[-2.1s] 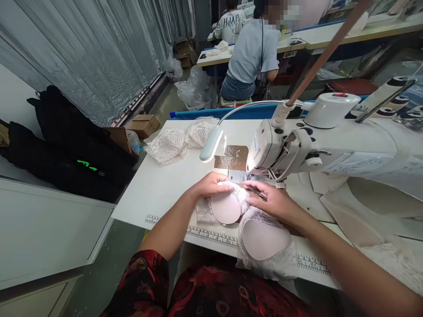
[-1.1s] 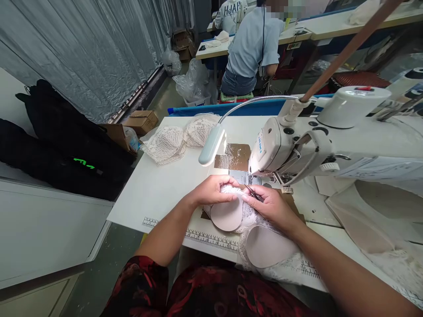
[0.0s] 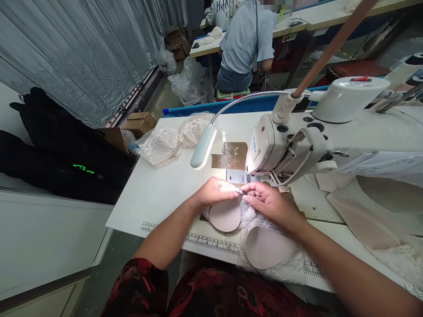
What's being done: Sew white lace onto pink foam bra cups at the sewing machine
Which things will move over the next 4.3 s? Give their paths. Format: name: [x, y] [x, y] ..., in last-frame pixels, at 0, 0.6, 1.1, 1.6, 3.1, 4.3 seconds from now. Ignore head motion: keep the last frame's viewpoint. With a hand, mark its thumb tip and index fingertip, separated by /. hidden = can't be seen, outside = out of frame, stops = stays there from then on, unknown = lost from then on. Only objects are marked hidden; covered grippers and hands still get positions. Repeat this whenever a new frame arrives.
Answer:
black thread snips: [246, 193] [247, 195] [255, 191] [249, 196] stops
left hand: [242, 196]/[242, 193] [242, 197]/[245, 197] [230, 190]/[227, 192] [234, 190]/[237, 191] [238, 193]/[238, 197] [235, 190]/[237, 191]

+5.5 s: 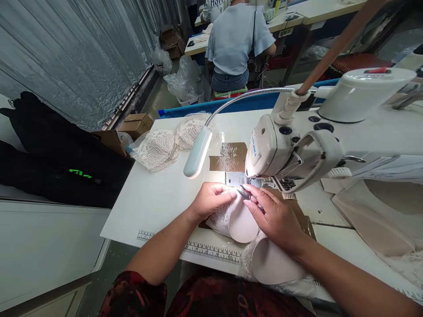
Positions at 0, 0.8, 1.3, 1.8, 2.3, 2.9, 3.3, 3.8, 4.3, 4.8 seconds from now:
pink foam bra cup with white lace: [238, 219] [238, 217] [240, 219] [243, 227] [242, 227] [237, 221] [235, 220] [234, 219] [232, 218] [235, 214]
black thread snips: [251, 198] [252, 201] [252, 201] [251, 202] [251, 202] [253, 200] [253, 199] [243, 192] [248, 196] [270, 196]
left hand: [237, 193]/[237, 197] [236, 193]/[233, 196] [238, 196]/[236, 199] [241, 205]/[227, 200] [234, 204]/[232, 195] [232, 192]/[226, 194] [231, 191]/[225, 190] [230, 193]/[225, 190] [226, 188]/[220, 183] [229, 191]/[224, 177]
right hand: [249, 199]/[244, 185] [250, 206]/[244, 192] [248, 201]/[240, 191] [242, 203]/[242, 202] [242, 202]/[248, 209] [243, 200]/[243, 196] [246, 201]/[240, 193] [242, 196]/[238, 192] [236, 199]/[233, 195] [263, 199]/[260, 191]

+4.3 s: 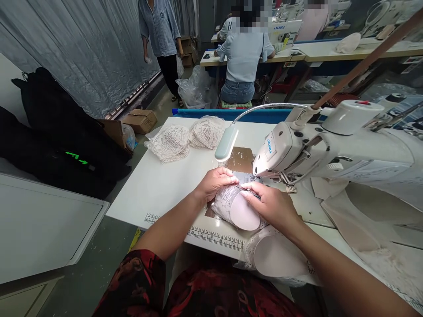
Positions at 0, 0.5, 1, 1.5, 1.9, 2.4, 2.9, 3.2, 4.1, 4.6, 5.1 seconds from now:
pink foam bra cup with white lace: [240, 207] [241, 205] [246, 216] [246, 209] [250, 210] [245, 203] [244, 202] [244, 200] [243, 192] [240, 190] [239, 191]
black thread snips: [253, 192] [271, 195] [305, 206] stops
left hand: [239, 179]/[232, 177] [239, 184]/[234, 173] [252, 197]/[244, 197] [236, 176]/[234, 177] [245, 204]/[250, 193] [245, 197]/[254, 187] [250, 197]/[252, 186] [251, 196]/[250, 188] [251, 186]/[244, 184] [248, 186]/[243, 183] [246, 187]/[242, 187]
right hand: [245, 191]/[241, 189] [266, 195]/[263, 190] [258, 200]/[258, 203] [267, 203]/[268, 211] [264, 199]/[259, 199] [263, 202]/[255, 196] [263, 202]/[256, 193] [265, 200]/[257, 191] [260, 204]/[255, 204] [273, 197]/[264, 198] [270, 198]/[258, 195]

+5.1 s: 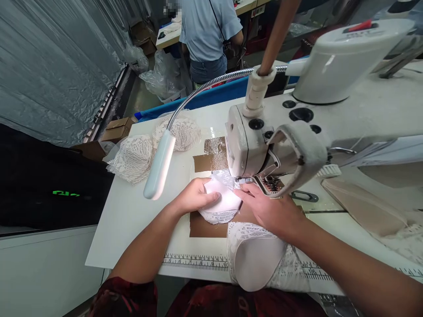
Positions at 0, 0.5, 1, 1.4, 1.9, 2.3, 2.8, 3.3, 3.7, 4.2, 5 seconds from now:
pink foam bra cup with white lace: [220, 198] [219, 198] [218, 196] [218, 193] [217, 189] [217, 189] [217, 183] [216, 181] [216, 180] [213, 178] [200, 204]
black thread snips: [302, 195] [302, 195] [302, 195] [302, 195] [302, 195] [302, 195] [302, 195] [302, 195] [302, 195] [302, 195] [277, 190]
left hand: [225, 196]/[224, 192] [223, 197]/[223, 191] [216, 192]/[216, 187] [208, 185]/[207, 180] [236, 200]/[240, 190] [235, 200]/[240, 189] [231, 195]/[238, 186] [231, 193]/[238, 186] [229, 191]/[237, 184] [228, 191]/[235, 178] [195, 189]/[197, 182]
right hand: [259, 196]/[246, 194] [259, 197]/[243, 193] [257, 198]/[241, 190] [254, 200]/[238, 195] [253, 198]/[242, 194] [253, 194]/[241, 187] [254, 193]/[245, 190] [253, 194]/[240, 188] [253, 195]/[237, 186] [253, 195]/[237, 188] [300, 198]/[280, 191]

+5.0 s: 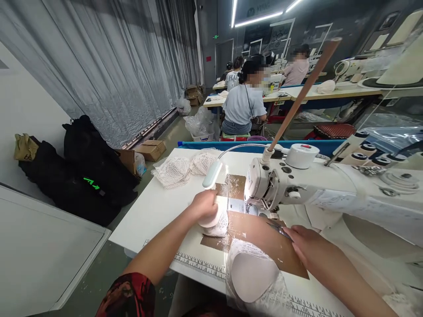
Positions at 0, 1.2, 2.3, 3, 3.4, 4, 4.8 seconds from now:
pink foam bra cup with white lace: [215, 218] [221, 233] [222, 234] [224, 232] [221, 225] [169, 170] [173, 171]
pink foam bra cup with white lace: [255, 276] [255, 276] [255, 276] [255, 276] [237, 245] [215, 207] [206, 161]
black thread snips: [280, 228] [243, 215] [242, 212] [250, 218] [236, 215] [213, 209] [272, 247]
left hand: [215, 205]/[217, 201] [233, 221]/[232, 212] [235, 216]/[232, 219] [233, 216]/[235, 216] [227, 214]/[231, 213] [171, 183]/[173, 184] [190, 191]/[188, 179]
right hand: [299, 240]/[283, 231] [236, 219]/[238, 225] [242, 217]/[238, 217] [242, 219]/[246, 228] unknown

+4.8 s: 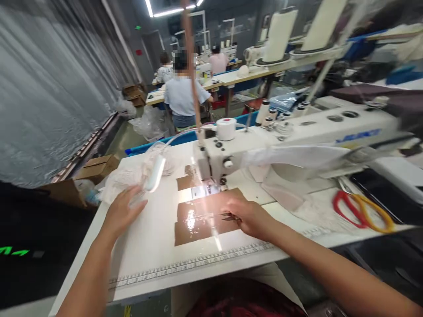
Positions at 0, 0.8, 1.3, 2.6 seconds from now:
black thread snips: [231, 217] [337, 296] hidden [279, 208]
pink foam bra cup with loose lace: [291, 195] [269, 278] [187, 260] [197, 278]
pink foam bra cup with loose lace: hidden [262, 221] [183, 238] [179, 226]
left hand: [148, 200]/[144, 188] [272, 259]/[276, 263] [181, 245]/[182, 225] [201, 282]/[208, 245]
right hand: [234, 217]/[225, 216] [306, 302]/[291, 286] unknown

